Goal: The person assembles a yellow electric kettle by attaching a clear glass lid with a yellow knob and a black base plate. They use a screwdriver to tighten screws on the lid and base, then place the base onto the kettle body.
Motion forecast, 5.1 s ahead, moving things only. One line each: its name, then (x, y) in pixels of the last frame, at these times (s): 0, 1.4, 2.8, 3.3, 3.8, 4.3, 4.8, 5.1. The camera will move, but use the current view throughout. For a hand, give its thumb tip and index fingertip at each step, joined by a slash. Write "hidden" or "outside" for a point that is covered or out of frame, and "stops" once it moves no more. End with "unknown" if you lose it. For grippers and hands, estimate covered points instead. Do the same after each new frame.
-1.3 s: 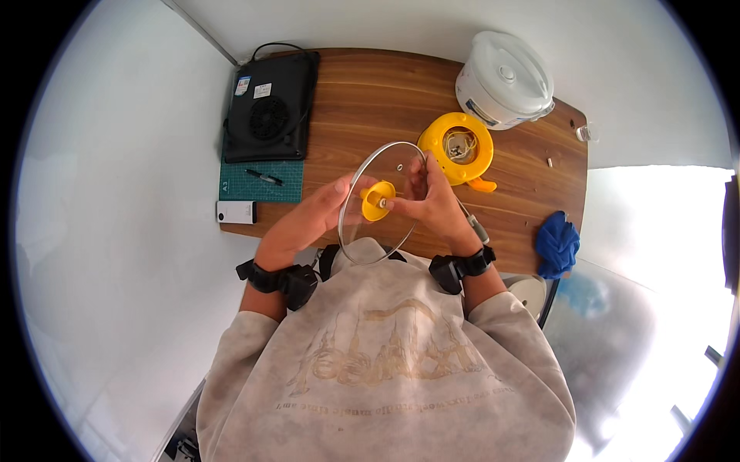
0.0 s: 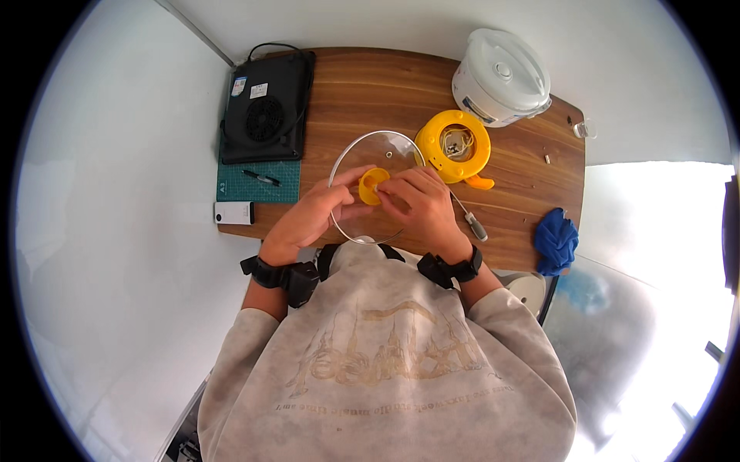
glass lid with yellow knob: (376, 187) (375, 189) (376, 192) (376, 192) (375, 192) (373, 189) (360, 186) (362, 186)
left hand: (349, 195)/(375, 172) (347, 195)/(375, 175) (349, 201)/(380, 178) (346, 202)/(377, 179) (346, 202)/(375, 179) (346, 203)/(374, 179) (326, 189)/(356, 173) (326, 186)/(359, 170)
right hand: (382, 198)/(385, 188) (382, 198)/(382, 189) (385, 201)/(389, 194) (383, 201)/(385, 192) (381, 203)/(385, 191) (381, 197)/(387, 192) (466, 222)/(477, 212) (465, 224)/(475, 214)

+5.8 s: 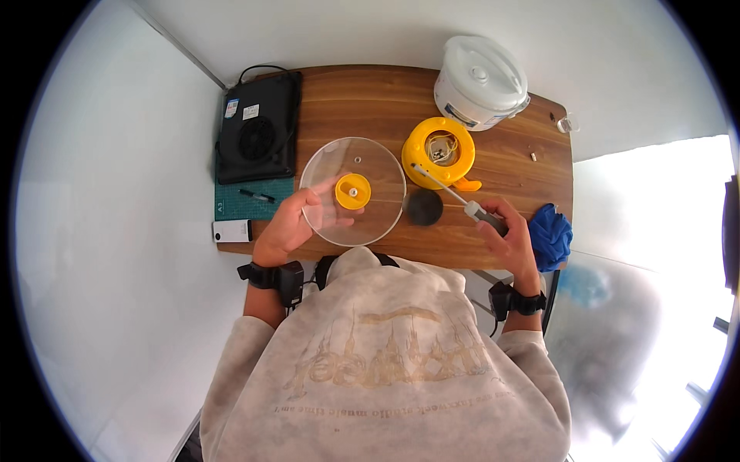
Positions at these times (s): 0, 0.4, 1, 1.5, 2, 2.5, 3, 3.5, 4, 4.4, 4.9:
screwdriver with gray handle: (471, 208) (411, 228) (442, 181) (419, 176) (420, 171) (417, 209) (396, 191) (390, 208) (399, 184) (389, 197) (390, 216)
right hand: (477, 223)/(478, 209) (442, 231)/(442, 209) (437, 195)/(439, 176) (405, 194)/(408, 181) (417, 187)/(425, 167) (428, 210)/(431, 189) (398, 198)/(403, 175) (415, 209)/(412, 183) (418, 195)/(420, 173) (419, 207)/(418, 182) (440, 219)/(440, 200)

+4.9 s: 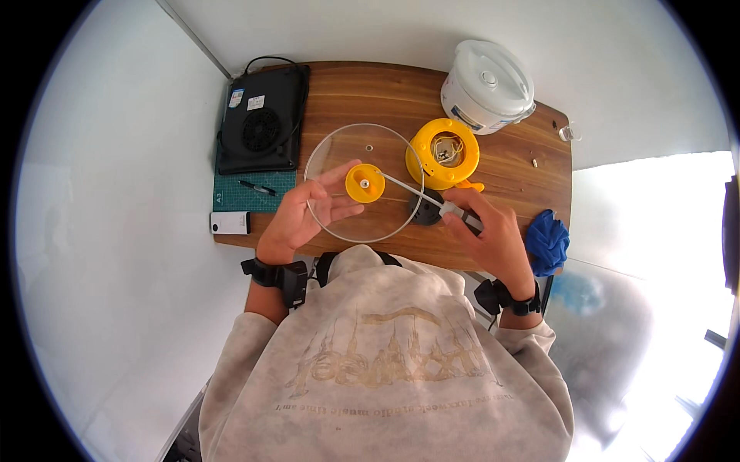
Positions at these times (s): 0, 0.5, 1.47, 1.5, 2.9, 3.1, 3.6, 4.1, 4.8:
glass lid with yellow knob: (364, 184) (361, 181) hidden hidden (350, 187) (345, 181) (353, 179) (350, 189) (368, 176)
screwdriver with gray handle: (445, 208) (438, 211) (431, 210) (431, 210) (410, 211) (420, 209) (392, 226) (409, 225) (419, 189)
right hand: (449, 218)/(449, 199) (448, 225)/(440, 203) (443, 225)/(433, 203) (443, 225)/(433, 203) (418, 220)/(411, 198) (422, 223)/(417, 202) (394, 235)/(390, 221) (409, 233)/(406, 220) (425, 201)/(424, 187)

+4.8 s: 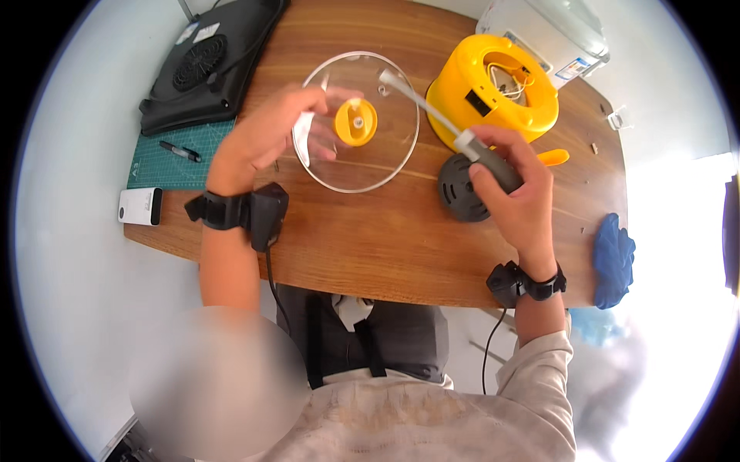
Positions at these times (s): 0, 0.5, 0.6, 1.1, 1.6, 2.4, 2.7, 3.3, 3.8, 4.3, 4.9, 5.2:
glass lid with yellow knob: (357, 122) (363, 126) (362, 124) (361, 123) (362, 124) (364, 117) (363, 118) (394, 145) stops
screwdriver with gray handle: (465, 141) (450, 162) (447, 162) (442, 159) (443, 161) (441, 161) (438, 153) (448, 183) (443, 182) (461, 168) (446, 162) (438, 170)
left hand: (323, 96)/(355, 93) (329, 107)/(335, 115) (328, 105)/(335, 114) (330, 103)/(349, 115) (334, 94)/(361, 100) (337, 110)/(347, 98) (349, 119)/(362, 96) (377, 145)/(397, 123) stops
right hand: (477, 168)/(477, 138) (468, 181)/(468, 162) (466, 182)/(465, 163) (461, 181)/(459, 160) (461, 182)/(458, 160) (456, 184)/(454, 159) (458, 175)/(468, 152) (473, 203)/(476, 178) (460, 201)/(475, 180) (474, 172)/(496, 160) (483, 179)/(469, 153) (451, 192)/(464, 164)

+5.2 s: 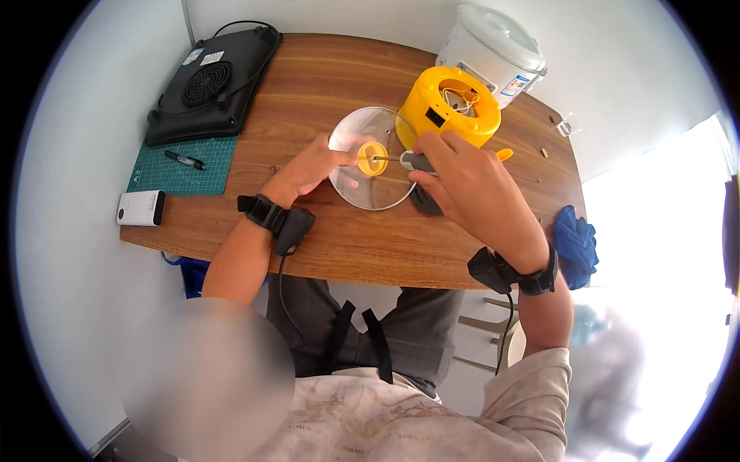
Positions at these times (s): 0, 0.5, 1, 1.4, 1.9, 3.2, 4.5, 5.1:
screwdriver with gray handle: (407, 159) (419, 166) (427, 176) (424, 177) (427, 174) (420, 194) (438, 200) (429, 197)
right hand: (417, 174)/(425, 154) (432, 174)/(449, 166) (446, 198)/(441, 175) (445, 199)/(439, 177) (447, 196)/(439, 176) (428, 210)/(435, 193) (468, 228)/(447, 200) (464, 223)/(438, 190)

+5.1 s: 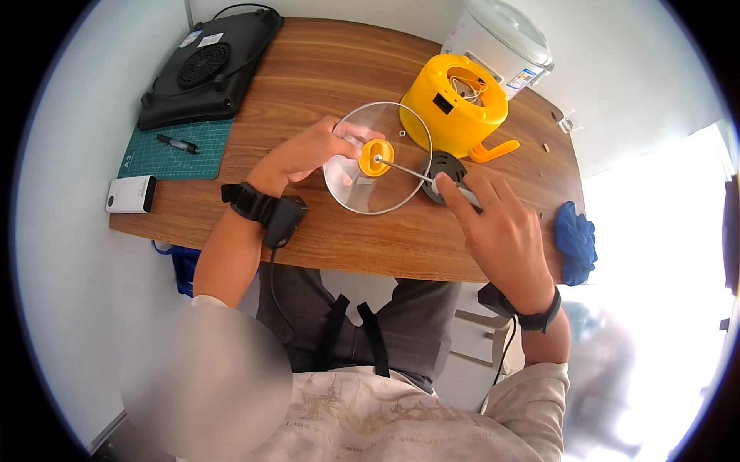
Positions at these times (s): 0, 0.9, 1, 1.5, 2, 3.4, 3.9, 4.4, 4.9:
glass lid with yellow knob: (377, 158) (362, 103) (365, 105) (373, 115) (379, 126) (379, 108) (375, 113) (382, 132) (383, 135)
screwdriver with gray handle: (436, 184) (398, 170) (403, 171) (434, 182) (436, 186) (417, 181) (411, 186) (432, 200) (430, 198)
left hand: (358, 149)/(379, 135) (338, 117)/(356, 89) (340, 119)/(358, 91) (356, 122)/(371, 96) (360, 128)/(379, 105) (354, 123)/(373, 92) (353, 121)/(374, 92) (361, 133)/(382, 112) (364, 136)/(384, 116)
right hand: (471, 212)/(446, 177) (406, 183)/(393, 170) (416, 179)/(395, 172) (436, 196)/(437, 175) (442, 201)/(439, 177) (414, 192)/(410, 174) (423, 187)/(403, 177) (435, 214)/(434, 187) (432, 212)/(429, 187)

